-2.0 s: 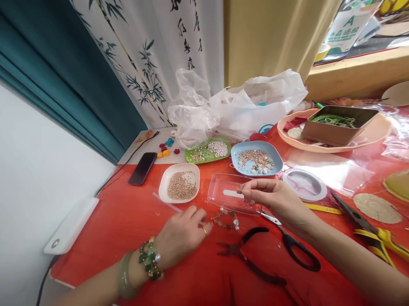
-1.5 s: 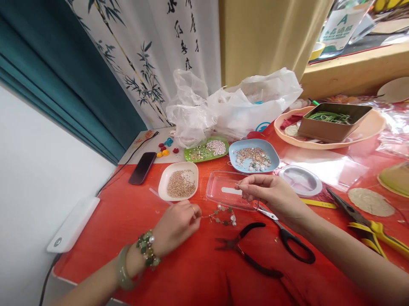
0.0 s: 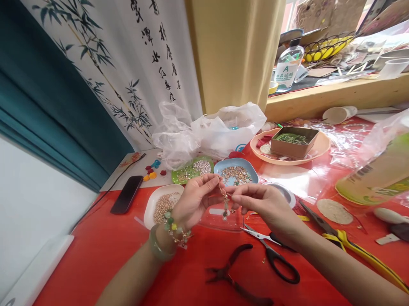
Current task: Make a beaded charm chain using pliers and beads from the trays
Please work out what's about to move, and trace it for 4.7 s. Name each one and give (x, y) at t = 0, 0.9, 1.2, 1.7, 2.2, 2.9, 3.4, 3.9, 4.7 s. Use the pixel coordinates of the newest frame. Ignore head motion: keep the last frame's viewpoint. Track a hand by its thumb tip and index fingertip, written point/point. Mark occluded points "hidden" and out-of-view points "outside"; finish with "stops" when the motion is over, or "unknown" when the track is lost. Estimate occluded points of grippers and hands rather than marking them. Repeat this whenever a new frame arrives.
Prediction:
beaded charm chain: (226, 204) (229, 203) (229, 204) (229, 204) (227, 208) (221, 207) (216, 205) (217, 212) (219, 208)
left hand: (221, 178)/(220, 181) (219, 189)/(220, 188) (225, 197)/(221, 193) (221, 196)/(222, 192) (219, 206)/(229, 200) (220, 186)/(222, 183) (219, 188)/(220, 178) (227, 197)/(228, 183) (226, 199)/(232, 182)
right hand: (231, 196)/(235, 205) (234, 200)/(241, 207) (233, 199)/(233, 206) (234, 196)/(235, 203) (232, 201)/(233, 206) (225, 207)/(231, 213) (232, 196)/(235, 203) (233, 201)/(231, 206) (234, 203)/(231, 207)

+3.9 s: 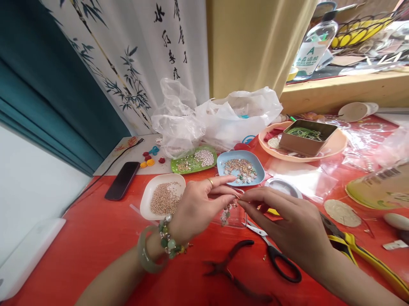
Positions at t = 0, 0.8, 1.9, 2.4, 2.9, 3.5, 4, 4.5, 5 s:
beaded charm chain: (228, 212) (230, 208) (244, 215) (223, 232) (206, 194) (205, 192) (212, 193) (209, 187) (213, 190)
small black and red pliers: (231, 269) (231, 269) (231, 269) (231, 269) (226, 271) (259, 217) (254, 201) (245, 188) (246, 196)
left hand: (237, 194)/(237, 178) (236, 196)/(244, 178) (243, 199)/(252, 198) (249, 203)/(246, 205) (215, 172)/(212, 171) (218, 176)/(215, 170) (221, 179)/(218, 175) (219, 175)/(215, 172) (221, 177)/(218, 174)
right hand: (245, 199)/(242, 204) (246, 201)/(241, 206) (242, 203)/(255, 205) (243, 199)/(249, 200) (235, 302)/(230, 245) (268, 225)/(244, 222) (250, 220)/(237, 181) (237, 191)/(232, 189) (235, 199)/(228, 190)

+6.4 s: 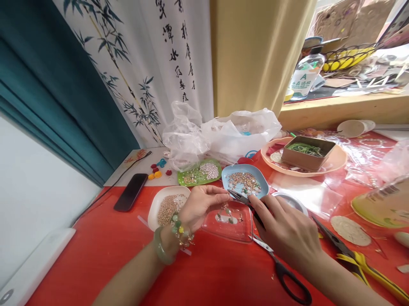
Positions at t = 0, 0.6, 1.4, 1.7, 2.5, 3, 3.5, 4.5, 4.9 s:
small black and red pliers: (252, 208) (256, 214) (258, 211) (260, 209) (265, 214) (262, 213) (264, 214) (260, 213) (260, 215)
left hand: (232, 196)/(227, 194) (232, 193)/(226, 190) (232, 195)/(227, 192) (233, 196)/(228, 194) (233, 197)/(226, 196) (232, 198)/(237, 196) (232, 199)/(238, 198) (229, 198)/(234, 197) (228, 198)/(235, 199)
right hand: (258, 207)/(250, 196) (255, 211)/(240, 217) (252, 212)/(268, 232) (254, 215)/(265, 233) (259, 218)/(248, 222) (257, 219)/(244, 222) (263, 220)/(245, 211) (260, 220)/(259, 235) (263, 220)/(252, 222)

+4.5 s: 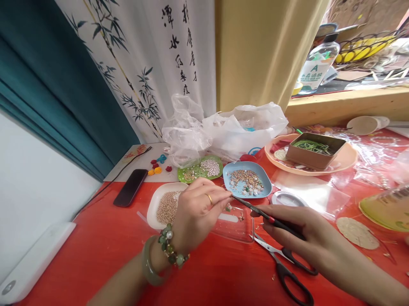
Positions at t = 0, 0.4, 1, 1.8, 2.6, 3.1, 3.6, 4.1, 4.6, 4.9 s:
beaded charm chain: (229, 207) (229, 208) (230, 209) (226, 205) (229, 212) (227, 212) (225, 215) (215, 193) (230, 193) (230, 194)
small black and red pliers: (265, 217) (265, 218) (263, 217) (265, 213) (266, 218) (264, 218) (265, 217) (226, 268) (220, 279) (220, 279)
left hand: (230, 198)/(237, 197) (230, 198)/(237, 200) (232, 198)/(234, 196) (231, 197)/(235, 195) (233, 199)/(233, 199) (231, 199)/(232, 201) (232, 199)/(229, 199) (216, 185)/(218, 171) (232, 201)/(228, 185) (225, 194)/(222, 187)
right hand: (264, 222)/(262, 238) (266, 222)/(255, 224) (266, 219)/(249, 206) (270, 219)/(252, 206) (272, 220)/(252, 211) (268, 222)/(250, 212) (270, 219)/(255, 207) (229, 271)/(227, 267) (224, 205)/(232, 189) (236, 199)/(231, 199)

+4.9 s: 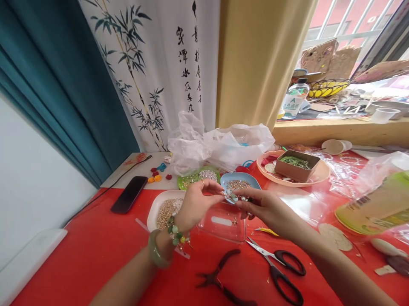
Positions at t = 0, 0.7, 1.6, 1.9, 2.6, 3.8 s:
beaded charm chain: (230, 197) (241, 208) (248, 201) (242, 218) (235, 212) (226, 202)
left hand: (226, 198)/(223, 192) (237, 202)/(239, 209) (230, 214)/(232, 210) (245, 226)/(247, 209) (232, 196)/(235, 207) (213, 181)/(219, 187)
right hand: (235, 202)/(230, 203) (241, 206)/(237, 204) (251, 201)/(246, 202) (241, 219)/(232, 207) (243, 196)/(239, 200) (230, 210)/(228, 219)

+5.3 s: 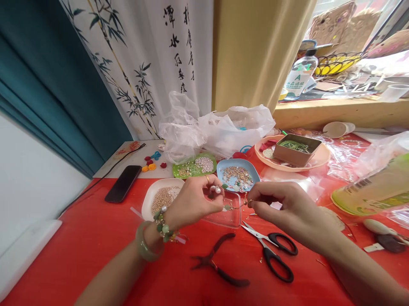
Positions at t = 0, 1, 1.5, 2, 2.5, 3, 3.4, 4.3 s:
beaded charm chain: (220, 193) (227, 219) (230, 221) (229, 223) (230, 213) (227, 199) (234, 191) (227, 190)
left hand: (223, 198)/(226, 197) (241, 203)/(242, 203) (239, 214)/(236, 215) (236, 210)/(234, 215) (236, 206)/(241, 205) (227, 191)/(237, 181) (228, 190)/(230, 181) (217, 178)/(222, 170)
right hand: (254, 205)/(252, 216) (247, 206)/(246, 218) (250, 215)/(252, 224) (253, 212)/(255, 222) (246, 189)/(258, 205) (233, 199)/(235, 198) (243, 192)/(246, 192) (238, 184)/(230, 179)

